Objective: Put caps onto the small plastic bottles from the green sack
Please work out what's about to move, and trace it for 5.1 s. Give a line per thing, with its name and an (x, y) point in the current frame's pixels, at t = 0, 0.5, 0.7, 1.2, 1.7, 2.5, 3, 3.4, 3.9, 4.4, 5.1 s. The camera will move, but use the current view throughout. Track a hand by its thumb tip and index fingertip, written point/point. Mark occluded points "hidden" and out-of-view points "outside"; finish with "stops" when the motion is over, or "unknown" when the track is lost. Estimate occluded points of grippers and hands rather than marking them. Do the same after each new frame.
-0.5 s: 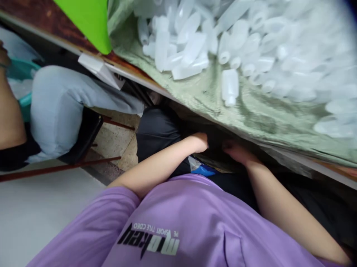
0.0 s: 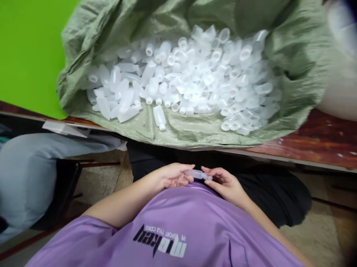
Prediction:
small translucent plastic bottle: (195, 174) (195, 171) (195, 170) (183, 168) (179, 176) (183, 166) hidden hidden hidden hidden hidden
translucent plastic cap: (208, 177) (208, 175) (204, 173) (195, 170) (186, 176) hidden hidden hidden hidden hidden hidden
small translucent plastic bottle: (160, 117) (160, 117) (160, 117) (160, 117) (160, 117) (160, 117) (160, 117) (159, 116) (175, 153) (181, 168) (177, 179)
translucent plastic cap: hidden hidden hidden hidden hidden hidden hidden hidden (235, 120) (192, 173) (182, 181)
left hand: (196, 164)/(196, 175) (196, 160)/(193, 179) (194, 162)/(190, 171) (185, 172)/(187, 166) (181, 189)/(176, 184) (181, 166)/(181, 166) (180, 161)/(181, 150) (149, 134)/(164, 131) (171, 156)/(177, 149) (188, 184)/(180, 177) (184, 198)/(179, 189)
right hand: (207, 182)/(208, 176) (207, 179)/(204, 175) (206, 163)/(199, 175) (194, 172)/(193, 168) (185, 183)/(185, 173) (185, 160)/(187, 172) (201, 159)/(200, 162) (236, 136)/(237, 133) (227, 129)/(230, 124) (194, 180)/(184, 167) (195, 192)/(180, 185)

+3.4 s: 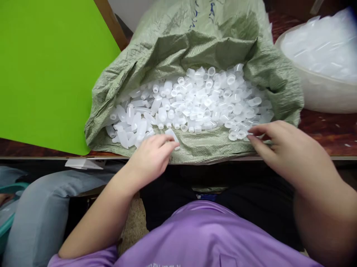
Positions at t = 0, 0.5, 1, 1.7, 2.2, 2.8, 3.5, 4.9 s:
small translucent plastic bottle: (172, 138) (194, 169) (202, 185) (201, 196) (204, 188) (202, 188) (201, 190) hidden
translucent plastic cap: hidden (242, 131) (215, 187) (209, 196) (212, 188) (210, 188) (209, 189) hidden
left hand: (170, 155)/(182, 150) (195, 172)/(198, 165) (215, 200)/(204, 194) (216, 216)/(206, 207) (212, 200)/(204, 194) (211, 201)/(204, 195) (210, 200)/(202, 197) (153, 140)/(133, 120)
right hand: (248, 144)/(247, 142) (238, 140)/(238, 134) (219, 194)/(206, 183) (225, 206)/(208, 201) (215, 190)/(213, 191) (208, 190)/(209, 194) (204, 187)/(210, 192) (245, 149)/(252, 134)

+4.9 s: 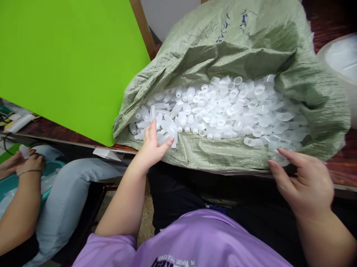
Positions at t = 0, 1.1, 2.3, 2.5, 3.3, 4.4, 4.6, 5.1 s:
translucent plastic cap: (278, 157) (261, 171) (223, 195) (228, 197) (223, 189) (242, 204) (231, 204) (233, 209)
small translucent plastic bottle: hidden hidden (214, 193) (217, 195) (215, 189) (225, 201) (222, 201) (223, 204)
small translucent plastic bottle: hidden hidden (214, 184) (217, 186) (216, 182) (212, 192) (213, 191) (215, 189)
left hand: (172, 141)/(155, 121) (167, 140)/(157, 127) (211, 199)/(216, 188) (212, 199)/(217, 189) (213, 185)/(214, 179) (228, 215)/(230, 200) (225, 218)/(227, 203) (228, 211)/(225, 206)
right hand: (269, 163)/(280, 149) (251, 175)/(258, 163) (226, 204)/(221, 194) (229, 201)/(224, 192) (221, 192)/(222, 186) (244, 209)/(234, 201) (248, 217)/(231, 208) (234, 203)/(230, 209)

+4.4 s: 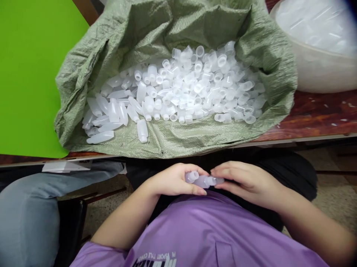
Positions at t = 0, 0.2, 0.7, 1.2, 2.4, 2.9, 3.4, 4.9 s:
translucent plastic cap: (219, 181) (210, 184) (213, 186) (210, 179) hidden hidden hidden hidden
small translucent plastic bottle: (191, 177) (192, 176) (194, 173) (192, 170) (195, 173) (204, 183) (201, 175) (199, 189)
translucent plastic cap: hidden hidden hidden hidden (251, 113) (215, 184) (211, 172) (206, 190)
left hand: (208, 195)/(209, 179) (205, 199)/(207, 183) (208, 191)/(205, 186) (207, 190)/(203, 177) (200, 180)/(204, 169) (209, 198)/(213, 194) (200, 187)/(203, 187) (197, 200)/(195, 197)
right hand: (221, 184)/(212, 179) (225, 191)/(210, 188) (213, 181)/(210, 186) (209, 180)/(207, 179) (242, 126)/(242, 114) (217, 194)/(206, 176) (209, 179)/(215, 180) (206, 195)/(206, 189)

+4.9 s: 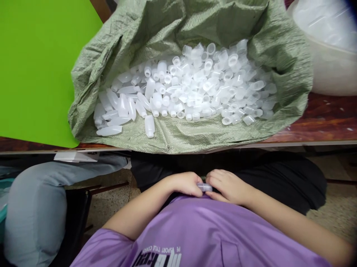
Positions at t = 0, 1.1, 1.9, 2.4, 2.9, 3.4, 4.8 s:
small translucent plastic bottle: (150, 126) (149, 124) (174, 142) (208, 177) (200, 177) (199, 176) (202, 173)
translucent plastic cap: hidden (247, 120) (253, 119) (236, 159) (217, 171) (209, 166) (208, 173)
left hand: (199, 197)/(197, 194) (151, 136)/(159, 129) (174, 149)/(181, 137) (208, 176)/(212, 183) (202, 169)/(204, 179) (200, 163)/(203, 174) (203, 158)/(204, 164)
right hand: (208, 193)/(209, 187) (247, 126)/(248, 119) (248, 126)/(255, 112) (232, 166)/(230, 154) (217, 177)/(211, 167) (208, 169)/(201, 162) (205, 178)/(204, 175)

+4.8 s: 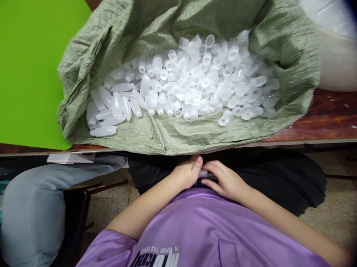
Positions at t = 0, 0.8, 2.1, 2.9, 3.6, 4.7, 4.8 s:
left hand: (202, 159)/(203, 164) (201, 182)/(203, 158) (191, 175)/(189, 175) (104, 130)/(100, 121) (111, 136)/(94, 105) (126, 117)/(123, 107) (129, 115)/(127, 105)
right hand: (204, 178)/(203, 175) (200, 169)/(210, 183) (203, 171)/(202, 173) (243, 133)/(244, 127) (227, 131)/(225, 121) (224, 134)/(223, 123) (224, 134)/(223, 123)

